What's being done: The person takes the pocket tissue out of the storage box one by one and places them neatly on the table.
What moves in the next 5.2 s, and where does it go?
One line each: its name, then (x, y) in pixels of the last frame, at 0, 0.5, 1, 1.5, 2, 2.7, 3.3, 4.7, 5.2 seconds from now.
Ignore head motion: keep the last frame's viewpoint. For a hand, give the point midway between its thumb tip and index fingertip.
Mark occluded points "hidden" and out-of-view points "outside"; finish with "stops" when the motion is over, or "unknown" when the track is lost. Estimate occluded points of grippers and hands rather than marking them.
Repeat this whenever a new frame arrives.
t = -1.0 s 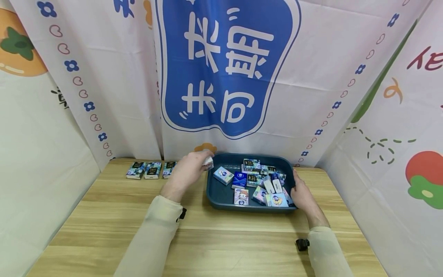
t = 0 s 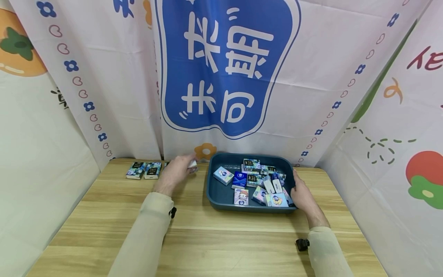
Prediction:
left hand: (190, 165) (188, 170) (189, 174) (189, 174) (187, 174) (205, 166) (221, 173) (225, 182) (225, 185)

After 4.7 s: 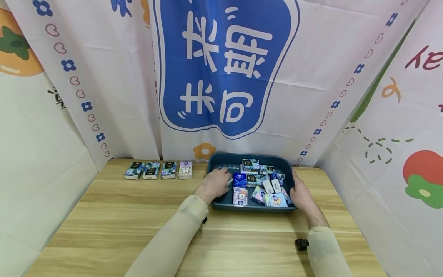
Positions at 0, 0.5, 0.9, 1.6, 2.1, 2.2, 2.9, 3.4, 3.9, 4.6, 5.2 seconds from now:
light blue tissue pack: (226, 178) (226, 180) (225, 179) (228, 174) (223, 167) (221, 166) (197, 164) (175, 167) (155, 171) (136, 178) (128, 183)
left hand: (224, 182) (224, 185) (224, 187) (226, 174) (219, 168) (217, 167) (193, 165) (172, 166) (153, 171) (134, 179) (125, 184)

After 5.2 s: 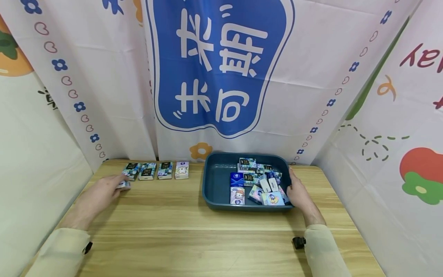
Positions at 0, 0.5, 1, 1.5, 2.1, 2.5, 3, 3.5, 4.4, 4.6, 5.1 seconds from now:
teal plastic storage box: (247, 182) (247, 182) (247, 182) (247, 182) (247, 182) (244, 182) (237, 184) stops
left hand: (121, 185) (124, 188) (124, 193) (122, 195) (122, 196) (127, 193) (153, 184) (177, 181) (208, 189) (213, 191) (223, 198)

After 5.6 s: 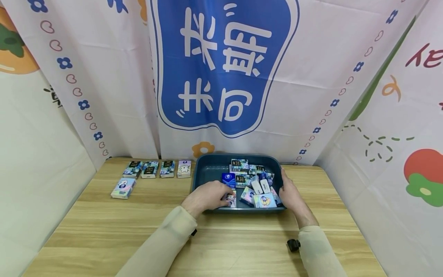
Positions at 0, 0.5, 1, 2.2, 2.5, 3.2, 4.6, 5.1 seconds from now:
pink cartoon tissue pack: (230, 199) (230, 199) (230, 199) (226, 191) (221, 188) (201, 177) (164, 172) (155, 172)
left hand: (226, 200) (224, 200) (227, 202) (223, 192) (217, 188) (196, 179) (158, 173) (149, 172)

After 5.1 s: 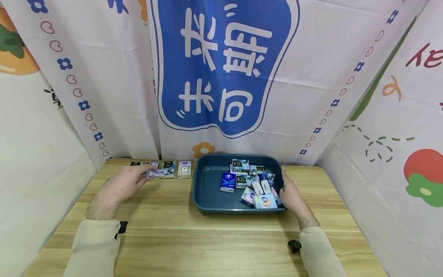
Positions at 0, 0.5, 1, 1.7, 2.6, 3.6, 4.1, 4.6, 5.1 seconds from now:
pink cartoon tissue pack: (155, 172) (148, 177) (144, 182) (144, 188) stops
left hand: (149, 173) (143, 179) (139, 183) (143, 189) (150, 183) (196, 186) (212, 188) (224, 186) (230, 187)

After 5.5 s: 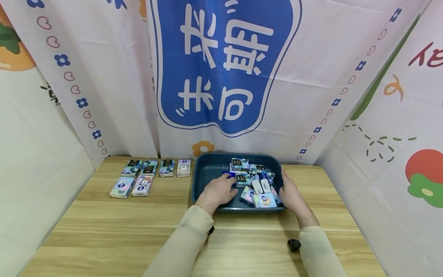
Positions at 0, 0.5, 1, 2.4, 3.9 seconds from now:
dark blue tissue pack: (229, 178) (230, 179) (228, 178) (216, 167) (182, 170)
left hand: (230, 186) (230, 187) (225, 182) (210, 167) (177, 167)

